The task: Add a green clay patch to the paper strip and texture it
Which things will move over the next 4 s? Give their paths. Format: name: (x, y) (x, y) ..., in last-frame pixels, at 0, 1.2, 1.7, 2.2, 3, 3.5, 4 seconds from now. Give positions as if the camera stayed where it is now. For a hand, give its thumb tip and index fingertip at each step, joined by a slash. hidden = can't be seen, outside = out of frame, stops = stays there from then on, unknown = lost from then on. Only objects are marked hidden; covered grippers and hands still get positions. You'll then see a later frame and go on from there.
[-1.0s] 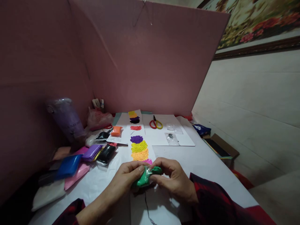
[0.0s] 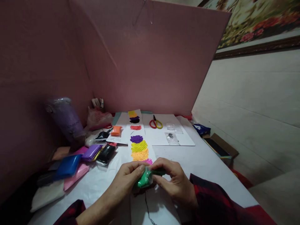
green clay packet: (144, 179) (138, 169) (137, 168) (139, 167) (143, 169) (145, 172) (146, 175)
small green clay piece: hidden hidden (160, 159) (163, 158) (167, 170) (169, 172) (166, 176)
left hand: (150, 164)/(154, 171) (142, 156)/(143, 156) (140, 154)/(142, 155) (140, 158)/(143, 154) (145, 163)/(146, 156) (148, 166)/(149, 161) (150, 167)/(153, 165)
right hand: (153, 177)/(150, 171) (166, 145)/(165, 156) (160, 152)/(154, 155) (157, 157)/(155, 161) (155, 172)/(157, 176) (152, 171)/(150, 171) (151, 177)/(149, 177)

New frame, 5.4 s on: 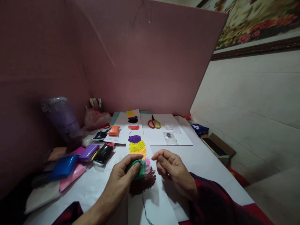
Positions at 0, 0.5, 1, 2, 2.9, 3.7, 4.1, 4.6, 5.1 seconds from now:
green clay packet: (140, 169) (139, 168) (139, 169) (143, 168) (143, 170) (152, 182) (152, 184) (150, 186) (150, 182)
left hand: (142, 161)/(144, 157) (142, 160)/(143, 156) (141, 159)/(143, 156) (149, 170)/(147, 168) (151, 169)/(147, 167) (148, 169)/(147, 175) (145, 171)/(145, 179) (141, 170)/(140, 180) (141, 170)/(141, 180)
right hand: (158, 155)/(153, 159) (151, 177)/(140, 167) (150, 180)/(142, 170) (151, 169)/(150, 164) (152, 167)/(154, 171) (152, 167)/(156, 172) (150, 170)/(153, 171) (151, 170)/(156, 176) (152, 172)/(155, 177)

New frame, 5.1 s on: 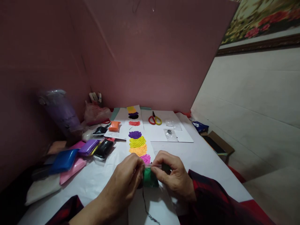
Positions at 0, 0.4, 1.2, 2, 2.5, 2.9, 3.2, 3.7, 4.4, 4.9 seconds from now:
green clay packet: (150, 178) (151, 185) (148, 180) (104, 142) (92, 141) (84, 142) stops
small green clay piece: hidden hidden (165, 169) (162, 153) (159, 154) (157, 155) (137, 143) (107, 126) (91, 126) hidden
left hand: (141, 165)/(141, 175) (145, 171)/(144, 181) (144, 166)/(143, 176) (102, 137)/(101, 140) (91, 131)/(88, 126) (133, 141)/(136, 135) (148, 158)/(152, 156) (104, 127)/(107, 124) (91, 120)/(93, 122) (112, 132)/(114, 133)
right hand: (153, 168)/(155, 172) (152, 174)/(155, 179) (151, 166)/(156, 173) (155, 151)/(155, 152) (152, 154)/(151, 149) (161, 148)/(149, 151) (169, 148)/(149, 147) (177, 134)/(168, 138) (180, 134)/(170, 139) (178, 135)/(167, 140)

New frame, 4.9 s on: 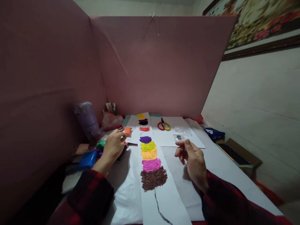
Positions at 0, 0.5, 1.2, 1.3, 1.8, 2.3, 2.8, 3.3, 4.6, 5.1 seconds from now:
small green clay piece: hidden hidden hidden hidden hidden hidden hidden (149, 157) (144, 151) (144, 148)
clear plastic fork: hidden hidden hidden hidden (171, 164) (177, 157) stops
left hand: (126, 136)/(128, 137) (130, 139)/(129, 139) (126, 141)/(131, 142) (127, 139)/(131, 143) (170, 177)/(174, 180) (147, 144)/(149, 146) (149, 147)/(151, 151) (154, 158)/(155, 153) (147, 151)/(149, 149) (143, 149)/(149, 145)
right hand: (187, 139)/(177, 144) (182, 140)/(175, 147) (178, 143)/(173, 150) (178, 143)/(172, 150) (174, 153)/(162, 170) (179, 140)/(179, 149) stops

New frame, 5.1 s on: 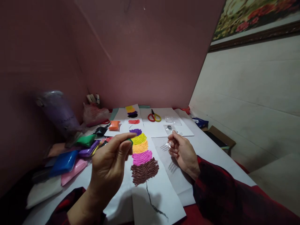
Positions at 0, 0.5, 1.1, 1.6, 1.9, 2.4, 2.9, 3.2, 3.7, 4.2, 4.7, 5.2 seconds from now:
small green clay piece: (130, 141) (136, 145) (140, 151) (142, 151) (136, 150) (127, 143) (134, 143) (132, 147) (128, 140) (125, 140) (146, 159) (146, 157)
left hand: (130, 143)/(136, 137) (137, 146)/(143, 139) (144, 151)/(145, 153) (145, 152)/(147, 151) (141, 150)/(142, 145) (133, 143)/(131, 139) (137, 145)/(140, 142) (138, 146)/(137, 143) (131, 141)/(133, 139) (125, 138)/(129, 135) (147, 159)/(153, 162) (146, 158)/(154, 155)

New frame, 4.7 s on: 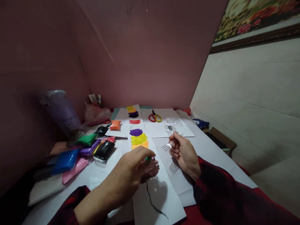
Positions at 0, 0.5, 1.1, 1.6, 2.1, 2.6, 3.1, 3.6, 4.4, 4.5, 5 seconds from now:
small green clay piece: (147, 158) (147, 156) (147, 157) (148, 182) (148, 186) stops
left hand: (148, 159)/(154, 162) (147, 157)/(155, 155) (148, 157)/(146, 162) (143, 180)/(150, 184) (141, 186)/(145, 192) (146, 171)/(146, 178) (126, 190)/(132, 192) (125, 193)/(132, 198) (125, 194)/(130, 205) stops
right hand: (172, 129)/(172, 139) (172, 130)/(172, 139) (172, 130)/(172, 139) (173, 130)/(172, 138) (173, 129)/(172, 139) (178, 135)/(171, 147) (154, 214)/(148, 190) (142, 221)/(147, 186) (142, 220)/(146, 185) (142, 220)/(147, 185) (144, 214)/(145, 184)

